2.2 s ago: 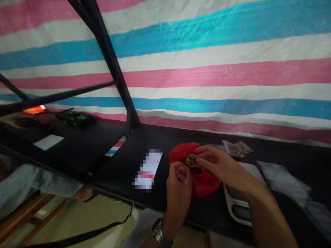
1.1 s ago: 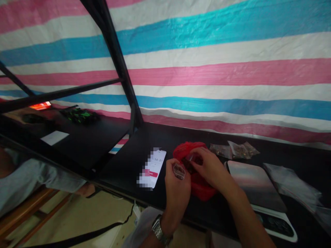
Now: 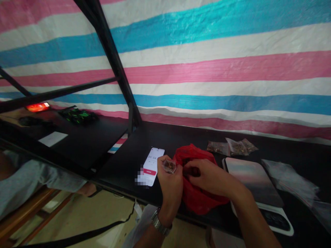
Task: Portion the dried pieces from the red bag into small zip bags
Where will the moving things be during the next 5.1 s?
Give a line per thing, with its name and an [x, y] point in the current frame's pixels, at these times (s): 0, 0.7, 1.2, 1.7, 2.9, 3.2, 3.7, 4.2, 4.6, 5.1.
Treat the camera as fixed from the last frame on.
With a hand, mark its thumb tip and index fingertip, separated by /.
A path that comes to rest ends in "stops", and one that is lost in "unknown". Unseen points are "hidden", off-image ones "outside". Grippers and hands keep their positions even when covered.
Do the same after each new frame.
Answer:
small clear zip bag: [169, 166] [184, 168] [179, 166] [180, 162] [185, 189] [219, 231] [183, 184] [167, 173] [165, 168] [171, 176]
small clear plastic scoop cup: [191, 172] [188, 159] [181, 162] [186, 155] [201, 167] [200, 159] [200, 169] [198, 156] [190, 161] [197, 164]
red plastic bag of dried pieces: [199, 180] [202, 186] [202, 186] [202, 186] [202, 186] [202, 186] [202, 186] [195, 166] [191, 169] [197, 175]
left hand: [178, 165]/[170, 162] [192, 163]/[187, 159] [191, 165]/[181, 156] [189, 162]/[177, 152] [191, 186]/[189, 177] [216, 229]/[213, 207] [197, 177]/[186, 174] [177, 172]/[169, 168] [176, 167]/[168, 164] [179, 166]/[172, 165]
right hand: [192, 177]/[182, 178] [190, 164]/[183, 154] [186, 167]/[175, 160] [190, 160]/[183, 149] [208, 168]/[198, 161] [205, 162]/[198, 154] [202, 177]/[192, 168] [197, 158]/[195, 152] [190, 164]/[186, 157] [200, 169]/[197, 164]

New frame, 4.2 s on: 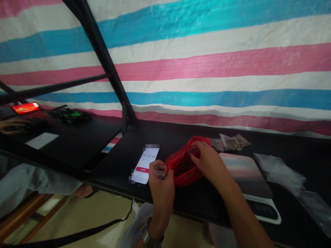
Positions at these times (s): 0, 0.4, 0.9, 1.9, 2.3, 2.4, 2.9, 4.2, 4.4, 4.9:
small clear zip bag: [160, 170] [158, 166] [164, 173] [177, 170] [176, 169] [172, 170] [186, 186] [194, 160] [195, 157] [186, 155]
small clear plastic scoop cup: [192, 152] [184, 158] [191, 160] [177, 161] [178, 156] [189, 151] [197, 167] [213, 146] [205, 146] [207, 149]
red plastic bag of dried pieces: [186, 163] [183, 165] [196, 168] stops
left hand: [171, 169]/[162, 165] [169, 164]/[162, 161] [171, 163]/[164, 162] [186, 165]/[178, 159] [184, 163]/[176, 157] [179, 163]/[172, 160] [183, 183]/[188, 179] [200, 154]/[196, 151] [200, 155]/[196, 150] [196, 153]/[187, 146]
right hand: [191, 154]/[189, 149] [184, 161]/[180, 154] [193, 165]/[190, 160] [184, 166]/[176, 154] [187, 160]/[180, 146] [194, 159]/[188, 147] [203, 165]/[194, 163] [214, 144]/[211, 135] [206, 151]/[201, 136] [206, 149]/[204, 147]

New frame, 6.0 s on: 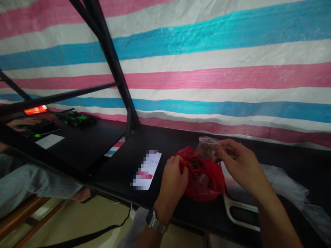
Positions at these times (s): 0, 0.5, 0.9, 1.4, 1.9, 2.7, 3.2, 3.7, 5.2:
small clear zip bag: [206, 149] [204, 152] [197, 161] [199, 159] [203, 159] [196, 163] [182, 174] [184, 184] [171, 186]
small clear plastic scoop cup: [203, 180] [203, 180] [203, 180] [203, 180] [203, 180] [203, 180] [198, 179] [196, 172] [188, 173]
red plastic bag of dried pieces: [200, 175] [200, 175] [200, 175] [200, 175] [200, 175] [200, 175] [200, 175] [200, 175] [187, 174]
left hand: [181, 167]/[184, 166] [168, 165]/[166, 159] [187, 162]/[192, 158] [188, 158]/[193, 159] [186, 155]/[192, 151] [186, 158]/[193, 158] [172, 155]/[175, 169] [190, 179]/[185, 184] [175, 172]/[166, 174]
right hand: [215, 145]/[213, 147] [211, 148]/[209, 151] [204, 157]/[204, 159] [211, 151]/[210, 156] [213, 151]/[210, 154] [203, 152]/[200, 156] [204, 181]/[199, 178] [198, 179]/[193, 176] [187, 176]/[183, 173]

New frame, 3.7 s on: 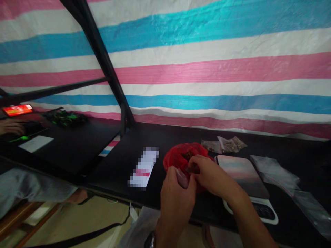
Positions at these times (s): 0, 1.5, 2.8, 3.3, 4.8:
small clear zip bag: [182, 179] [168, 182] [199, 163] [190, 163] [181, 160]
small clear plastic scoop cup: [193, 167] [186, 168] [204, 149] [197, 154] hidden
left hand: [188, 175]/[183, 180] [172, 168]/[163, 170] [200, 160]/[195, 164] [194, 162]/[191, 166] [188, 162]/[174, 153]
right hand: [195, 173]/[190, 171] [184, 171]/[181, 169] [205, 149]/[202, 148] [202, 155]/[197, 150] [191, 165]/[187, 163]

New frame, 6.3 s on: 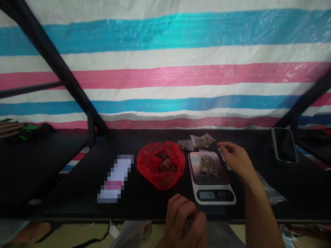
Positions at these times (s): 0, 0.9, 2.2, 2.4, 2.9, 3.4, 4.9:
small clear zip bag: [208, 164] [208, 164] [166, 159] [166, 160] [167, 160] [163, 158] [209, 168]
left hand: [189, 211]/[204, 215] [177, 198]/[189, 201] [159, 160]/[162, 157] [160, 159]/[164, 156] [160, 160]/[165, 157] [157, 165]/[159, 157] [174, 169]/[172, 167]
right hand: [220, 146]/[216, 145] [210, 151]/[207, 153] [166, 149]/[161, 148] [166, 151]/[161, 149] [167, 151]/[160, 147] [162, 148]/[166, 144] [211, 151]/[212, 150]

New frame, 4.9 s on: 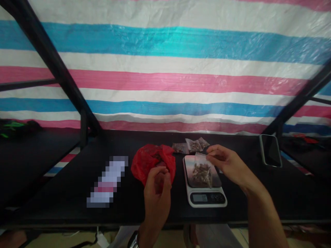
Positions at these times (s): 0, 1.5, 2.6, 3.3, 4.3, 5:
small clear zip bag: [202, 171] [202, 169] [172, 161] [167, 162] [168, 163] [170, 164]
left hand: [169, 171]/[167, 170] [179, 208]/[186, 209] [166, 153]/[168, 154] [157, 155]/[160, 156] [158, 159]/[161, 159] [158, 158]/[162, 160]
right hand: [205, 155]/[206, 153] [210, 152]/[205, 151] [171, 149]/[172, 144] [165, 150]/[167, 139] [162, 154]/[162, 145] [162, 158]/[161, 150]

